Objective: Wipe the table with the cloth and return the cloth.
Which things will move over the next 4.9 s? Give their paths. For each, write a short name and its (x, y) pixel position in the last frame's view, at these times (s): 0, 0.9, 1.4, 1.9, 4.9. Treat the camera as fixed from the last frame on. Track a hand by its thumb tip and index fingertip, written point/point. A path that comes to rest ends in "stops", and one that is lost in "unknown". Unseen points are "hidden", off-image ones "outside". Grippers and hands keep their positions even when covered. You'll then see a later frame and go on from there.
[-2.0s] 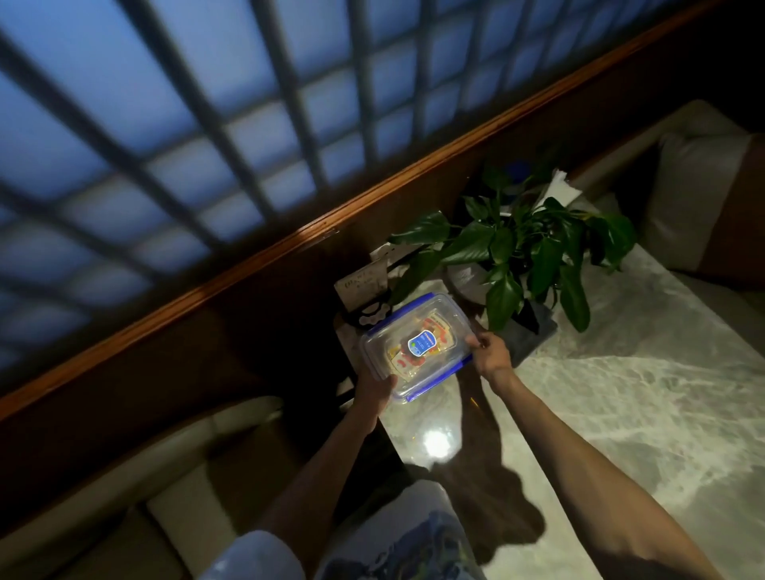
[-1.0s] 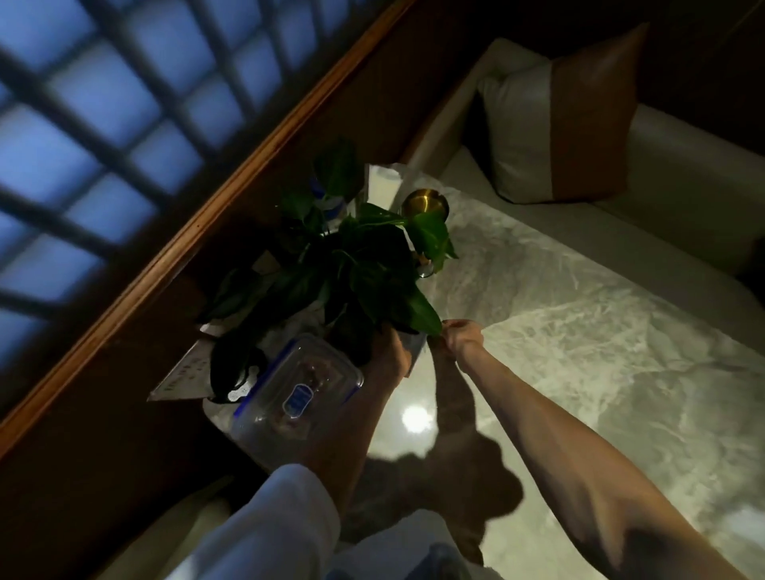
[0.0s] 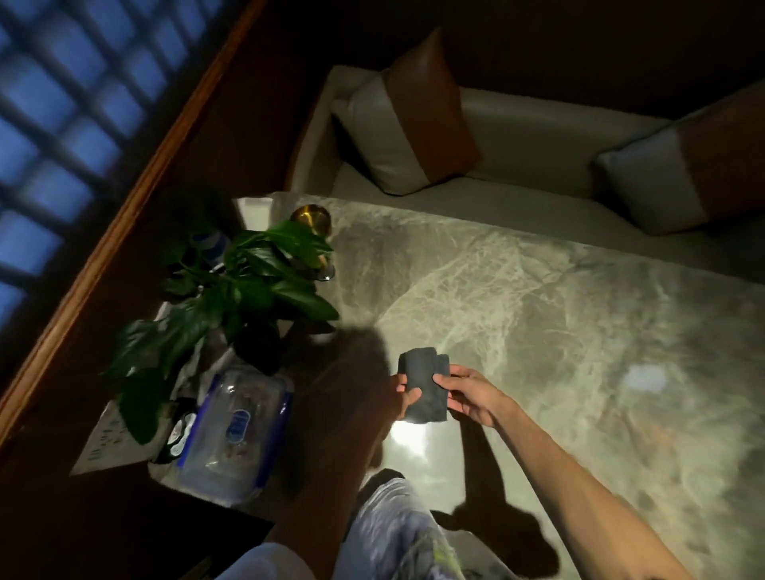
dark gray cloth: (424, 385) (712, 482) (726, 482) (751, 486) outside
left hand: (415, 397)/(407, 390) (714, 485)/(677, 457) (694, 506)/(711, 476) (727, 496)/(751, 459) (580, 442)/(562, 413)
right hand: (433, 380)/(430, 373) (722, 476)/(703, 464) (753, 483)/(734, 466) outside outside

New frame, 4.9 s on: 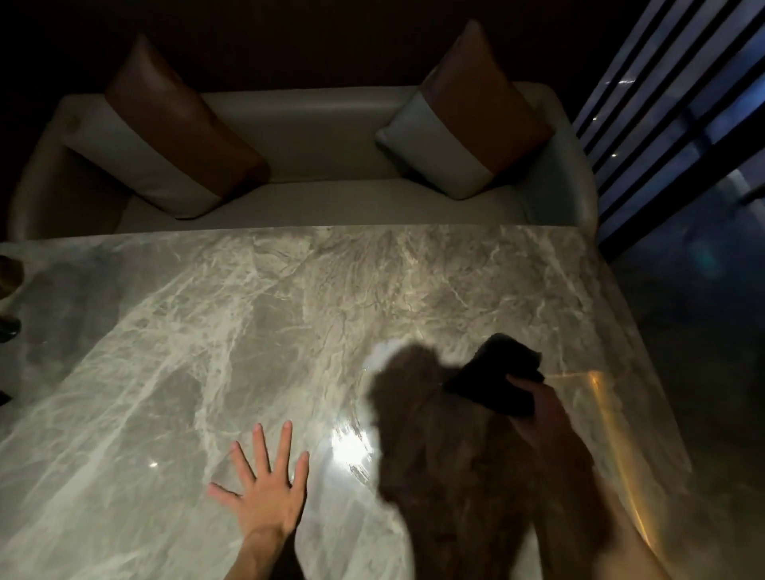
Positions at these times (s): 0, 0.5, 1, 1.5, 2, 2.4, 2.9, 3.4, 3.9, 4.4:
dark gray cloth: (498, 374) (437, 335) (383, 360) (374, 383) (375, 385) (376, 349) (362, 351) (379, 354) (440, 327) (435, 435)
right hand: (507, 383)/(502, 373) (425, 342)/(426, 328) (352, 376)/(379, 351) (343, 395)/(359, 363) (355, 399)/(354, 368) (348, 360)/(353, 330) (335, 360)/(345, 328) (353, 361)/(358, 332) (416, 320)/(429, 297) (419, 453)/(409, 421)

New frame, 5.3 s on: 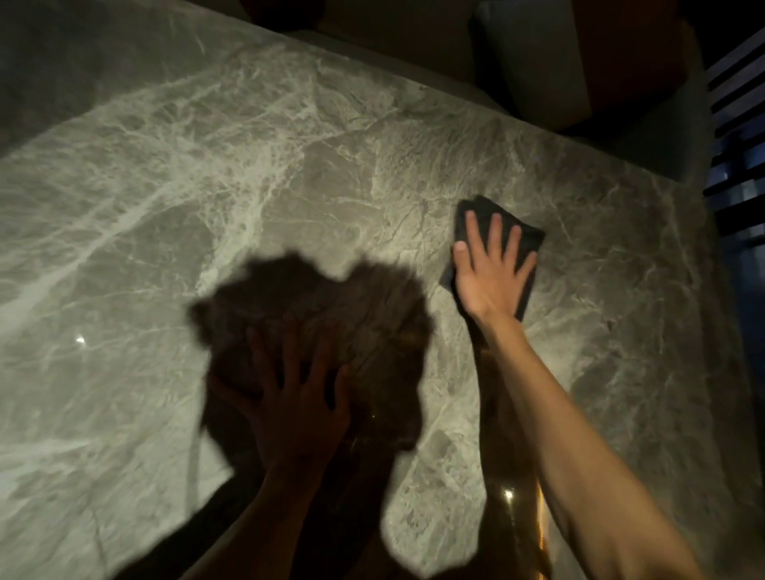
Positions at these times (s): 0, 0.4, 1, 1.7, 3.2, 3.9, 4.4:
dark gray cloth: (494, 254) (530, 329) (560, 326) (489, 407) (515, 233) (564, 251) (550, 316)
right hand: (460, 243)/(473, 214) (501, 331)/(503, 295) (531, 330)/(538, 295) (458, 442)/(441, 401) (485, 223)/(502, 199) (537, 231)/(557, 216) (518, 323)/(528, 290)

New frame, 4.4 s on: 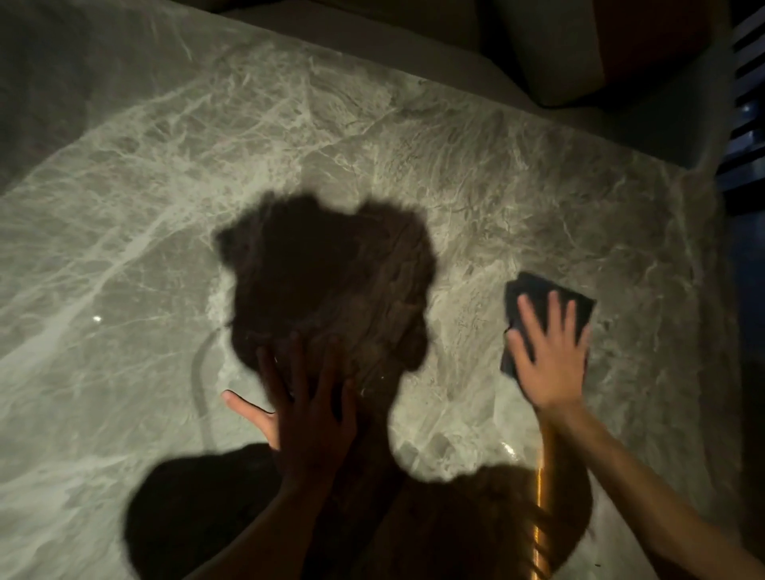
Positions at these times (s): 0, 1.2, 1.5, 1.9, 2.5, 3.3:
dark gray cloth: (546, 323) (434, 448) (430, 509) outside outside (105, 299)
left hand: (346, 388)/(330, 345) (345, 386)/(319, 344) (326, 442)/(284, 391) (627, 358)/(651, 361) outside outside
right hand: (515, 330)/(526, 296) (413, 475)/(395, 448) (426, 519)/(410, 502) outside outside (291, 243)/(227, 194)

